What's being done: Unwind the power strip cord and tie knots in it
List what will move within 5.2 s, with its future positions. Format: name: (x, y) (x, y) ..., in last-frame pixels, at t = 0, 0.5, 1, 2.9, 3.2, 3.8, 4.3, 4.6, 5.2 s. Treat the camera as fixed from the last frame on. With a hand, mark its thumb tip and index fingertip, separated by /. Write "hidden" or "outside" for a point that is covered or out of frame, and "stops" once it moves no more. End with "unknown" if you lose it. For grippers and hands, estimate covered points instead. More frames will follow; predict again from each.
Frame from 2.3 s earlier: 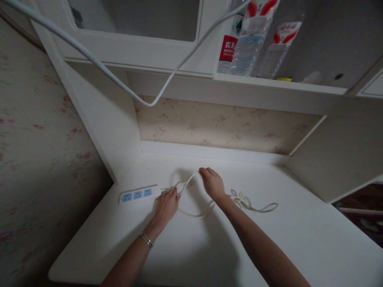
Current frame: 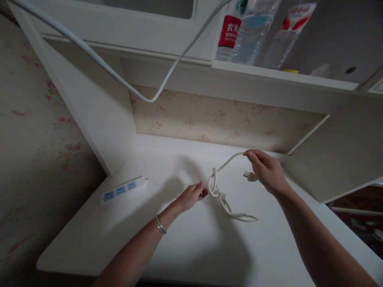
white power strip with blue sockets and cord: (121, 191) (119, 190) (120, 188) (127, 196) (130, 197) (131, 198) (131, 196) (134, 190) (127, 189)
left hand: (203, 182)/(206, 196) (197, 179)/(190, 187) (194, 171)/(188, 178) (170, 191)/(172, 194) (169, 190)/(172, 189) (172, 187)/(176, 182) (174, 187)/(178, 184) (174, 188)/(176, 184) (165, 188)/(167, 190)
right hand: (248, 154)/(243, 157) (253, 157)/(249, 160) (279, 176)/(278, 180) (176, 187)/(175, 194) (170, 187)/(171, 193) (175, 188)/(173, 191) (183, 195)/(181, 180) (182, 185)/(181, 186) (222, 176)/(222, 179)

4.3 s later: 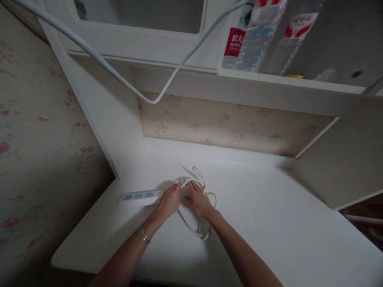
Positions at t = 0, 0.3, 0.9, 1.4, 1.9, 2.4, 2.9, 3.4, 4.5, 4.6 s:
white power strip with blue sockets and cord: (139, 197) (142, 192) (135, 190) (129, 194) (127, 196) (129, 199) (130, 199) (129, 199) (135, 207) (135, 207)
left hand: (181, 189)/(184, 186) (180, 190)/(182, 186) (172, 190)/(173, 193) (171, 188)/(172, 187) (139, 197)/(144, 184) (148, 192)/(153, 184) (165, 194)/(168, 187) (174, 186)/(173, 187) (177, 184)/(178, 188) (176, 185)/(178, 189)
right hand: (189, 197)/(186, 183) (188, 188)/(187, 188) (228, 179)/(228, 182) (262, 195)/(258, 189) (253, 220)/(243, 215) (237, 226)/(232, 220) (222, 225)/(225, 236) (190, 218)/(189, 233) (180, 184)/(178, 188) (182, 182)/(180, 187)

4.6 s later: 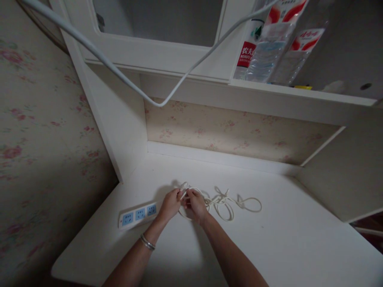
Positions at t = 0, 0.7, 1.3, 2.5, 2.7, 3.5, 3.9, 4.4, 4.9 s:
left hand: (181, 192)/(183, 197) (185, 197)/(183, 199) (185, 197)/(182, 205) (175, 188)/(177, 186) (175, 191)/(178, 188) (178, 188)/(180, 191) (179, 185)/(179, 185) (177, 183)/(175, 177) (177, 182)/(179, 181)
right hand: (188, 189)/(185, 194) (186, 191)/(184, 195) (202, 189)/(203, 196) (201, 226)/(201, 220) (189, 218)/(186, 214) unknown

